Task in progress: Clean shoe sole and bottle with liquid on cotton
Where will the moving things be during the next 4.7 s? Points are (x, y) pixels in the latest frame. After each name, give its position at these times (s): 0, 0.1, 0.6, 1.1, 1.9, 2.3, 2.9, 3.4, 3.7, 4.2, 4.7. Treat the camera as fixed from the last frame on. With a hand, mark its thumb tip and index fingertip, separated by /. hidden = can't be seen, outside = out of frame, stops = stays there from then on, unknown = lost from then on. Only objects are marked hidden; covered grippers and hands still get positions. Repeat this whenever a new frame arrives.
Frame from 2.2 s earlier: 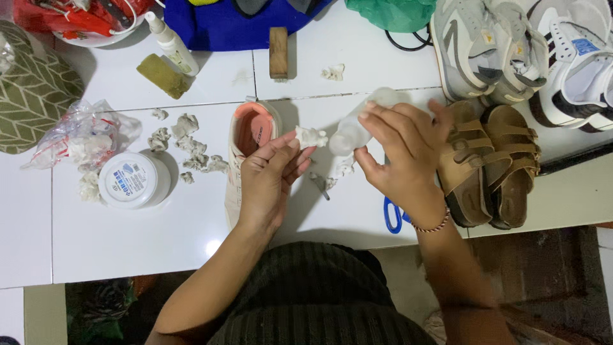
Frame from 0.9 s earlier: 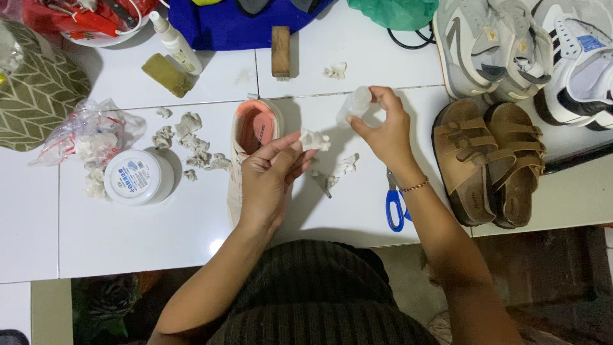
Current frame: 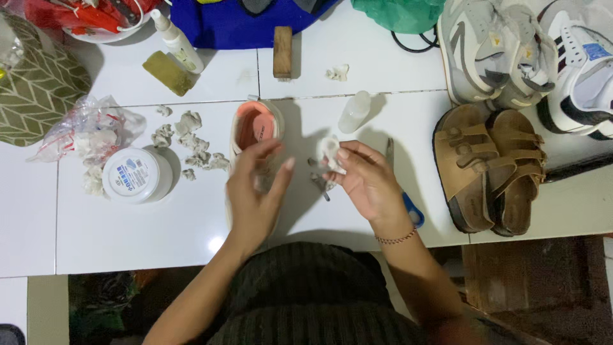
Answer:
white cotton wad: (330, 151) (337, 150) (332, 143) (355, 82) (307, 70) (320, 149) (301, 163) (311, 173) (307, 155) (302, 168) (301, 183)
beige sneaker with white sole and pink lining: (255, 153) (255, 153) (255, 170) (277, 179) (275, 201) (269, 194) (261, 202) (265, 203) (262, 208) stops
left hand: (294, 170)/(278, 146) (280, 193)/(243, 162) (276, 240)/(225, 185) (271, 285)/(249, 207) (287, 151)/(230, 173) (264, 152)/(265, 158) (262, 169)/(265, 159) (263, 169)/(268, 149) (267, 166)/(275, 145) (272, 169)/(276, 144) (268, 176)/(272, 151)
right hand: (340, 158)/(335, 152) (343, 156)/(337, 152) (338, 156)/(336, 151) (364, 95)/(363, 88) (319, 83)/(317, 78) (330, 159)/(322, 164) (305, 172)/(297, 173) (319, 186)/(307, 184) (316, 170)/(305, 167) (304, 183)/(296, 180) (305, 195)/(298, 193)

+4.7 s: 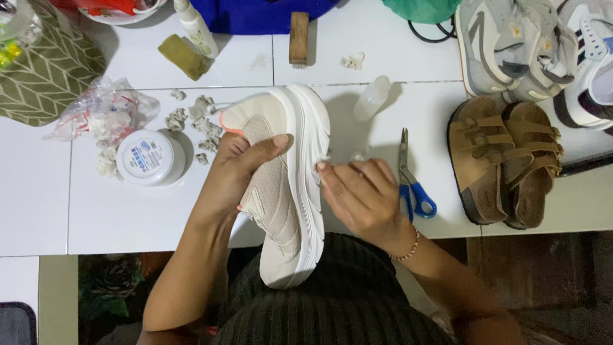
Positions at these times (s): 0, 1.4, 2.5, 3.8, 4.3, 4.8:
white cotton wad: (323, 161) (326, 110) (297, 177) (360, 123) (331, 159) (338, 162)
beige sneaker with white sole and pink lining: (285, 184) (286, 193) (278, 185) (287, 169) (290, 169) (294, 175)
left hand: (288, 154)/(291, 130) (292, 161)/(288, 136) (259, 139)/(277, 131) (247, 149)/(266, 143) (253, 111)/(278, 118) (272, 153)/(305, 132)
right hand: (326, 173)/(319, 171) (330, 145)/(323, 127) (304, 195)/(297, 174) (368, 143)/(359, 129) (324, 186)/(321, 170) (343, 203)/(337, 164)

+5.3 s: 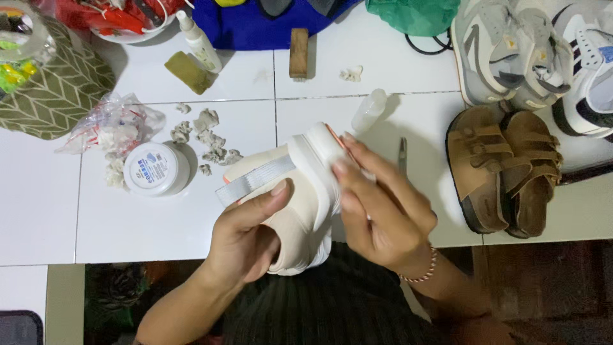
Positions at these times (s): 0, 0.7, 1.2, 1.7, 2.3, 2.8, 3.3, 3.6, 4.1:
white cotton wad: (338, 163) (346, 174) (343, 178) (334, 165) (336, 181) (335, 183) (330, 172) (321, 138) (374, 166)
beige sneaker with white sole and pink lining: (299, 196) (296, 196) (281, 197) (286, 196) (286, 188) (286, 188) (278, 188) (280, 186) (280, 182)
left hand: (283, 189)/(307, 163) (281, 198)/(293, 165) (259, 195)/(284, 165) (273, 194)/(295, 160) (267, 179)/(290, 162) (261, 168)/(287, 153) (250, 165)/(278, 151) (252, 163)/(281, 154) (247, 152)/(277, 144)
right hand: (349, 198)/(342, 170) (358, 193)/(351, 183) (354, 209)/(344, 188) (338, 190)/(334, 170) (342, 202)/(333, 190) (342, 199)/(334, 182) (334, 190)/(327, 180) (323, 165)/(319, 151) (388, 186)/(373, 177)

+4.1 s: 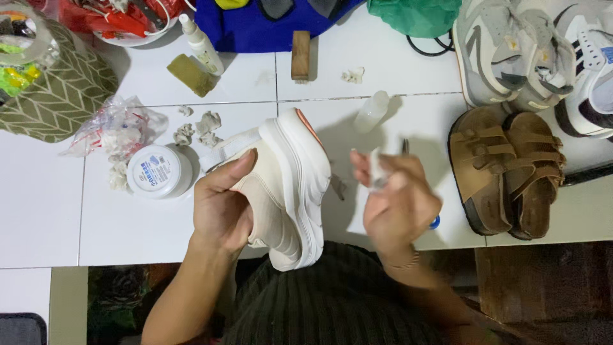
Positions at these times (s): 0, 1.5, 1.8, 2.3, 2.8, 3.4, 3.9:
white cotton wad: (376, 171) (327, 164) (327, 166) (326, 167) (322, 152) (317, 144) (314, 140)
beige sneaker with white sole and pink lining: (283, 187) (295, 186) (296, 190) (299, 192) (302, 196) (305, 206) (298, 198)
left hand: (250, 157)/(279, 149) (284, 154)/(302, 154) (290, 156)/(307, 154) (296, 165)/(310, 159) (310, 177)/(321, 149) (314, 189)/(328, 156) (296, 169)/(313, 157)
right hand: (391, 191)/(375, 182) (323, 189)/(316, 171) (321, 186)/(312, 165) (330, 183)/(325, 164) (330, 170)/(323, 155) (331, 155)/(322, 144) (324, 153)/(314, 147)

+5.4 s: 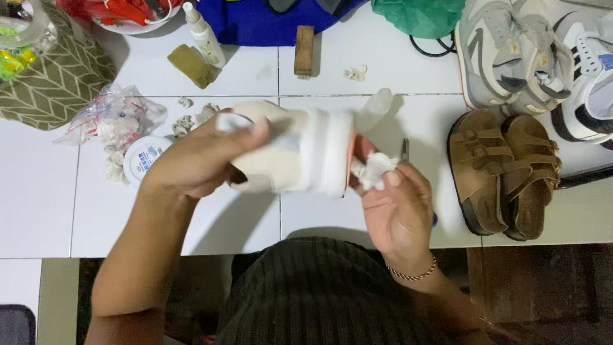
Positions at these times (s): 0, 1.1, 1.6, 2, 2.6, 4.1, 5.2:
white cotton wad: (375, 170) (343, 235) (368, 198) (369, 177) (335, 218) (357, 179) (358, 179)
beige sneaker with white sole and pink lining: (292, 151) (315, 224) (332, 193) (332, 193) (325, 186) (328, 196) (323, 199)
left hand: (276, 124)/(297, 142) (337, 193)/(309, 201) (347, 147)/(310, 178) (339, 154)/(319, 181) (333, 151)/(317, 172) (326, 153)/(309, 174) (324, 158)/(300, 184)
right hand: (394, 181)/(386, 169) (357, 247)/(343, 243) (384, 217)/(376, 208) (371, 192)/(372, 196) (356, 236)/(343, 220) (365, 201)/(361, 201) (365, 196)/(358, 199)

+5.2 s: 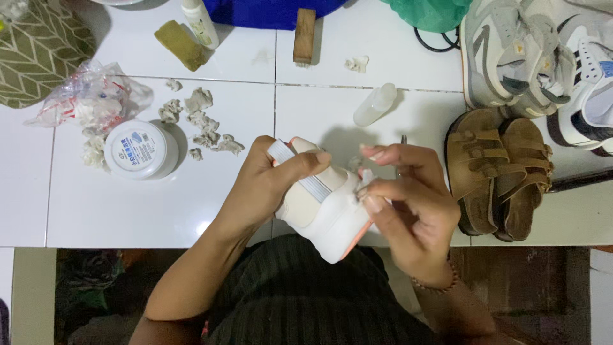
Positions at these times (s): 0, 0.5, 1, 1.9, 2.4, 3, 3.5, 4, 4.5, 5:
white cotton wad: (363, 185) (358, 191) (367, 191) (377, 212) (375, 212) (359, 192) (359, 176) (348, 184) (339, 191) (347, 165)
beige sneaker with white sole and pink lining: (324, 203) (323, 202) (323, 202) (332, 218) (332, 217) (321, 198) (322, 196) (319, 178) (315, 177) (309, 172)
left hand: (326, 160)/(300, 186) (321, 160)/(303, 172) (324, 160)/(302, 183) (328, 181)/(298, 212) (326, 179)/(289, 210) (319, 156)/(298, 167) (313, 150)/(297, 157) (314, 132)/(279, 126) (320, 128)/(296, 129) (306, 119)/(268, 116)
right hand: (371, 203)/(361, 206) (345, 260)/(359, 206) (345, 267)/(358, 208) (365, 267)/(373, 217) (361, 267)/(373, 213) (335, 275)/(361, 205) (333, 265)/(367, 184) (346, 242)/(353, 206) (316, 250)/(334, 217) (311, 246)/(352, 173)

